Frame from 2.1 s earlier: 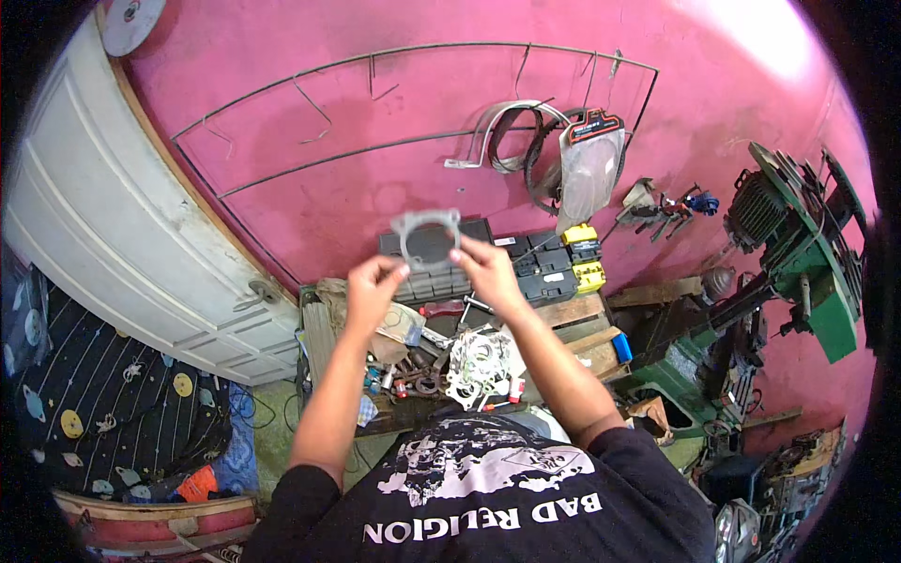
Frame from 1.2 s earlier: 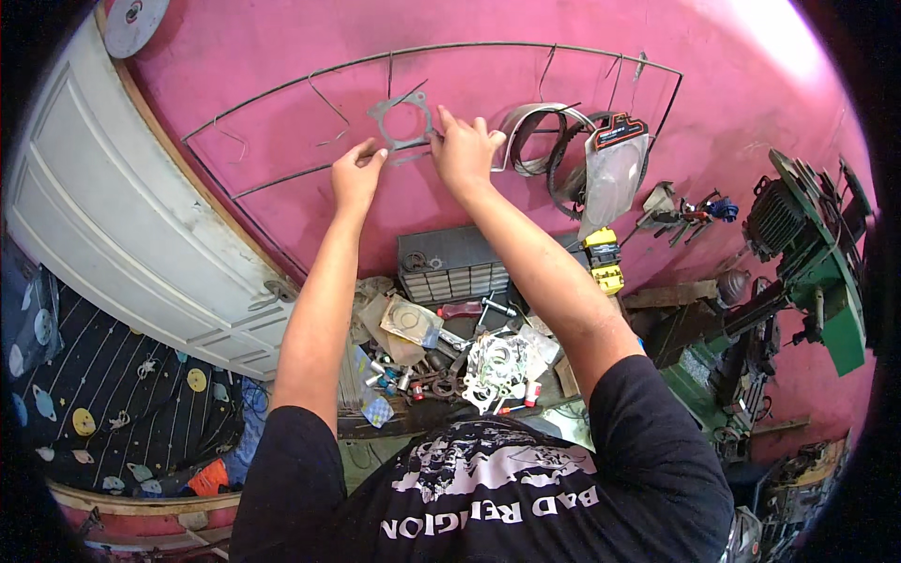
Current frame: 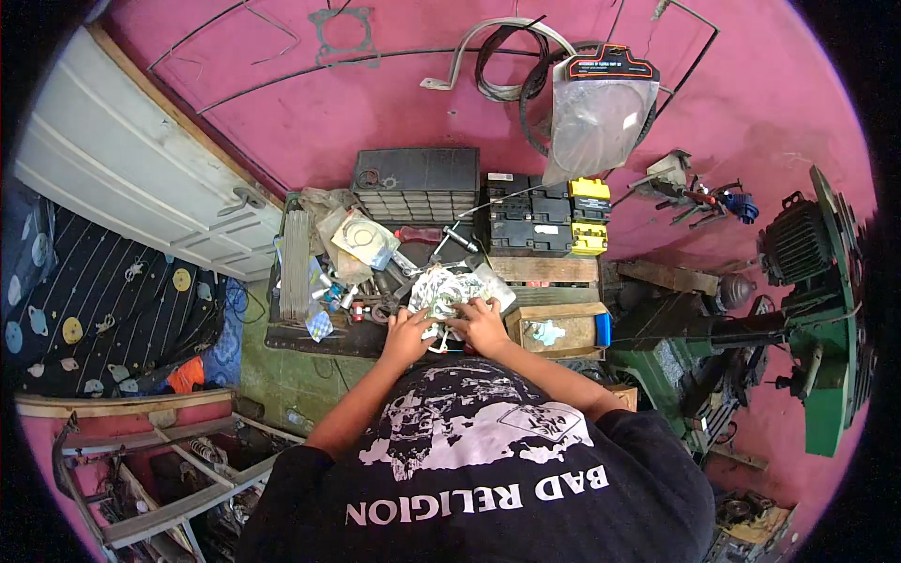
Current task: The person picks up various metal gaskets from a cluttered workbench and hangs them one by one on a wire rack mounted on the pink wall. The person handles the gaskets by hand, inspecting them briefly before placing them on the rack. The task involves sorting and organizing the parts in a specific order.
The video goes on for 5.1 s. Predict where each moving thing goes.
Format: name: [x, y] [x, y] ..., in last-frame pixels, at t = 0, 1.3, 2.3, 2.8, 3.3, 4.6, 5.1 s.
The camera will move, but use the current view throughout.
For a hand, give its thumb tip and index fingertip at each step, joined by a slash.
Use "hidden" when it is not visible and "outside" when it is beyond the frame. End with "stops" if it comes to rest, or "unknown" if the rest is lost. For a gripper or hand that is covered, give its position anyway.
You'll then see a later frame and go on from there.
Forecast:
blue gasket: hidden [433, 292] [332, 7] [349, 39] stops
left hand: [433, 339]/[435, 322] [412, 309]/[412, 305] [321, 27]/[322, 13] [338, 77]/[338, 67] [419, 345]/[431, 308] [431, 321]/[437, 308] [431, 323]/[436, 311]
right hand: [459, 331]/[450, 321] [451, 284]/[448, 280] [386, 19]/[394, 5] [387, 58]/[400, 44] [442, 337]/[438, 297] [446, 329]/[441, 312] [444, 330]/[441, 315]

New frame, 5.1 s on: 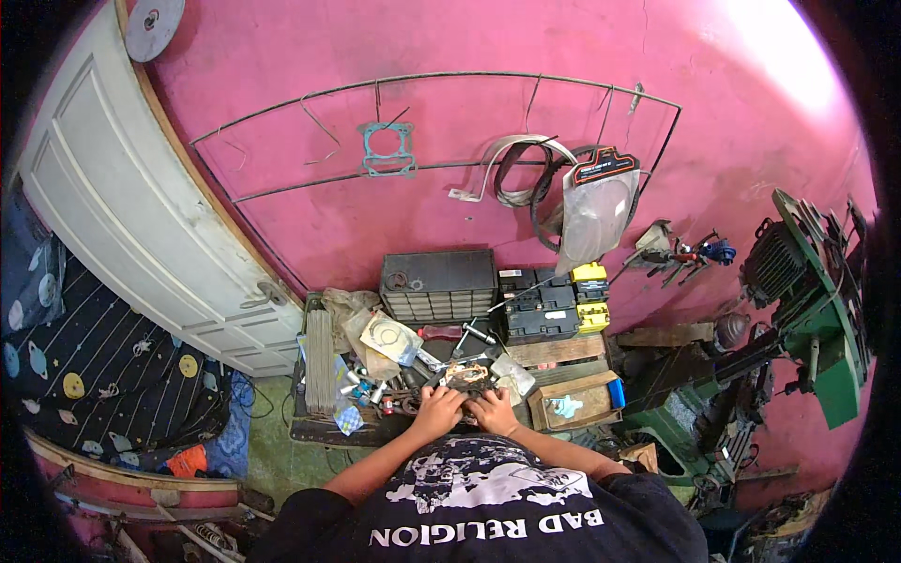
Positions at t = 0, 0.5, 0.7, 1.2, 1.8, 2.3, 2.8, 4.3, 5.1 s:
glossy dark metal gasket: [466, 391] [465, 391] [459, 371] [437, 323] [433, 312] [439, 292] [422, 273] [397, 153] [392, 147]
left hand: [460, 411]/[464, 400] [450, 400]/[453, 394] [442, 372]/[438, 371] [415, 332]/[418, 336] [409, 332]/[409, 334] [403, 335]/[405, 325] [396, 311]/[398, 306] [370, 185]/[372, 183] [448, 428]/[458, 398]
right hand: [471, 417]/[468, 403] [483, 395]/[478, 389] [479, 366]/[479, 365] [463, 325]/[458, 326] [461, 332]/[459, 329] [459, 334]/[460, 333] [453, 306]/[448, 310] [417, 182]/[411, 184] [474, 427]/[461, 403]

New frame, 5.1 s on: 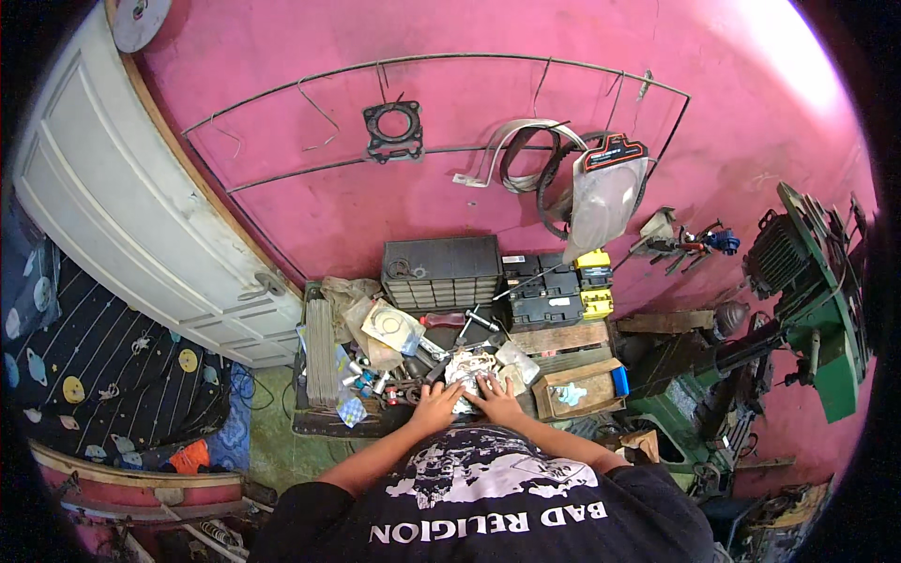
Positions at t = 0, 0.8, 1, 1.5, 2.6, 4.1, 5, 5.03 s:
matte black gasket: hidden hidden hidden [470, 400] [448, 370] [392, 138] stops
left hand: [453, 417]/[462, 387] [463, 408]/[469, 396] [464, 405]/[470, 394] [455, 410]/[462, 406] [426, 376]/[428, 375] [372, 165]/[376, 164] [453, 414]/[459, 395] [454, 414]/[459, 395]
right hand: [478, 416]/[465, 391] [485, 407]/[476, 391] [485, 403]/[477, 394] [486, 416]/[479, 406] [469, 382]/[469, 386] [417, 156]/[421, 158] [481, 416]/[474, 397] [483, 415]/[475, 398]

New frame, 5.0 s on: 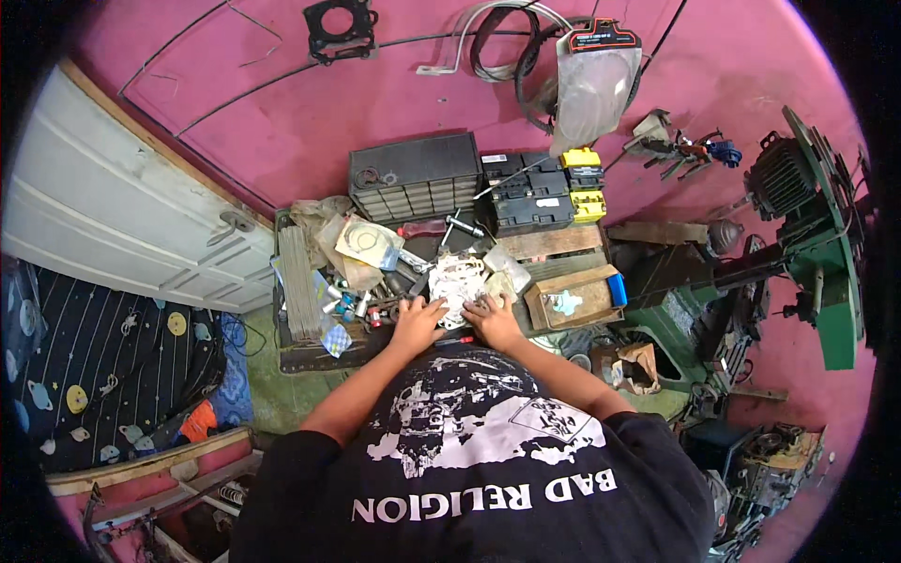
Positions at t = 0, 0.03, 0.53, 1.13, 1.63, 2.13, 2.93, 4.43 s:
grey steel gasket: hidden hidden [460, 299] [446, 273] [394, 227] [333, 58] [347, 34] [343, 39]
left hand: [443, 331]/[447, 310] [444, 332]/[447, 311] [450, 326]/[453, 313] [432, 280]/[428, 278] [394, 254]/[396, 258] [311, 102]/[314, 98] [330, 77]/[331, 77] [438, 310]/[436, 304]
right hand: [473, 332]/[463, 311] [474, 330]/[464, 312] [480, 315]/[477, 310] [469, 263]/[472, 262] [418, 221]/[413, 222] [367, 87]/[373, 77] [375, 60]/[388, 38] [486, 294]/[477, 284]

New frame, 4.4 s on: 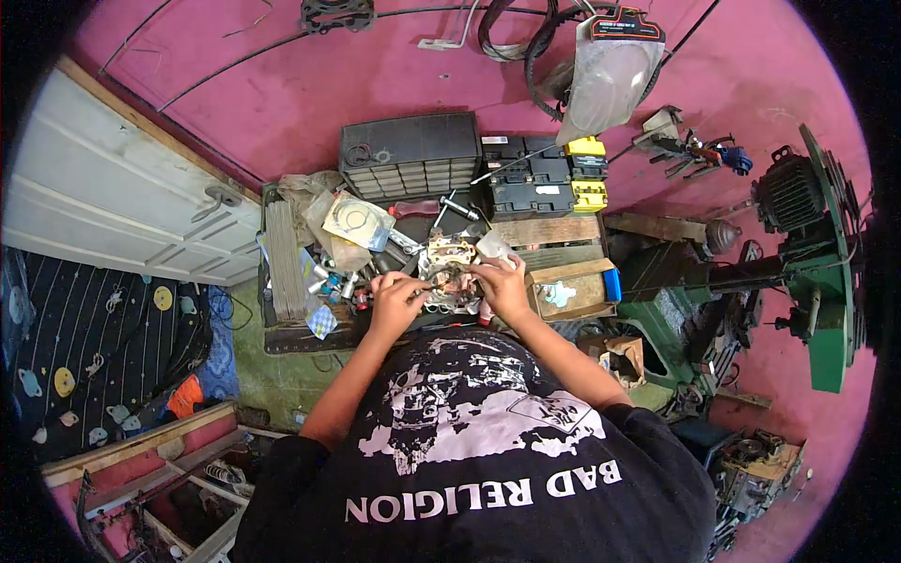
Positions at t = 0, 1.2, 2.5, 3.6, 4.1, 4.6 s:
worn metal gasket with side tab: [450, 281] [395, 248] outside outside stops
left hand: [427, 294]/[425, 288] [369, 258]/[370, 267] outside [432, 325]/[437, 287] [429, 310]/[433, 296] [429, 285]/[430, 280]
right hand: [477, 279]/[468, 268] [441, 262]/[436, 261] outside [456, 318]/[450, 275] [463, 306]/[456, 293] [470, 278]/[464, 273]

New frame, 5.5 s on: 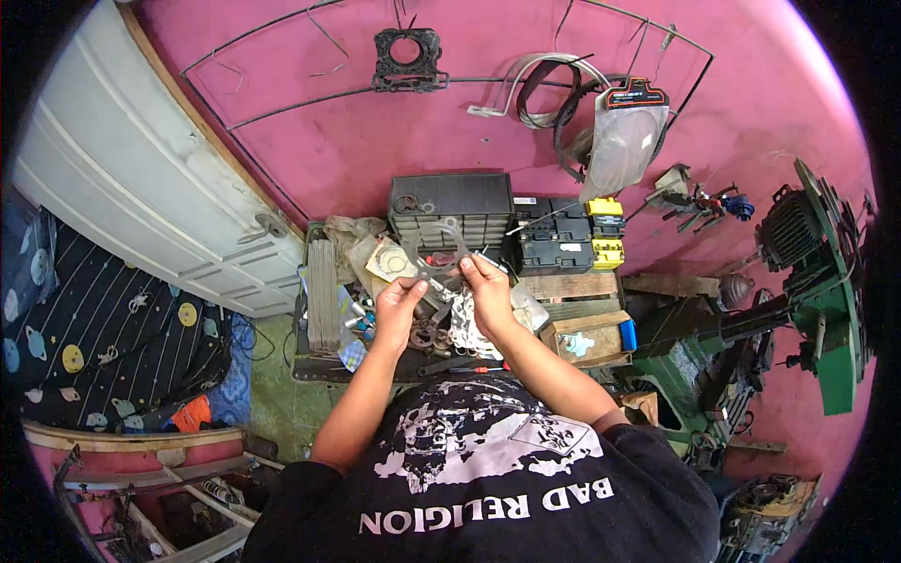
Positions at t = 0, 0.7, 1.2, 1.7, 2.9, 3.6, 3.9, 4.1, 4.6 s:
grey steel gasket: [435, 256] [413, 50] [410, 64] stops
copper gasket: hidden hidden hidden hidden [481, 319] [449, 295] [437, 291] [428, 285] [419, 239]
left hand: [425, 282]/[423, 285] [375, 81]/[374, 85] [381, 86]/[382, 89] [452, 317]/[461, 284] [463, 330]/[467, 322] [427, 301]/[433, 304] [412, 296]/[421, 300] [404, 289]/[413, 294] [393, 266]/[396, 269]
right hand: [463, 260]/[451, 261] [442, 81]/[456, 61] [437, 86]/[445, 70] [465, 317]/[465, 296] [504, 332]/[496, 320] [470, 312]/[465, 313] [460, 307]/[451, 312] [452, 298]/[443, 302] [443, 255]/[436, 253]

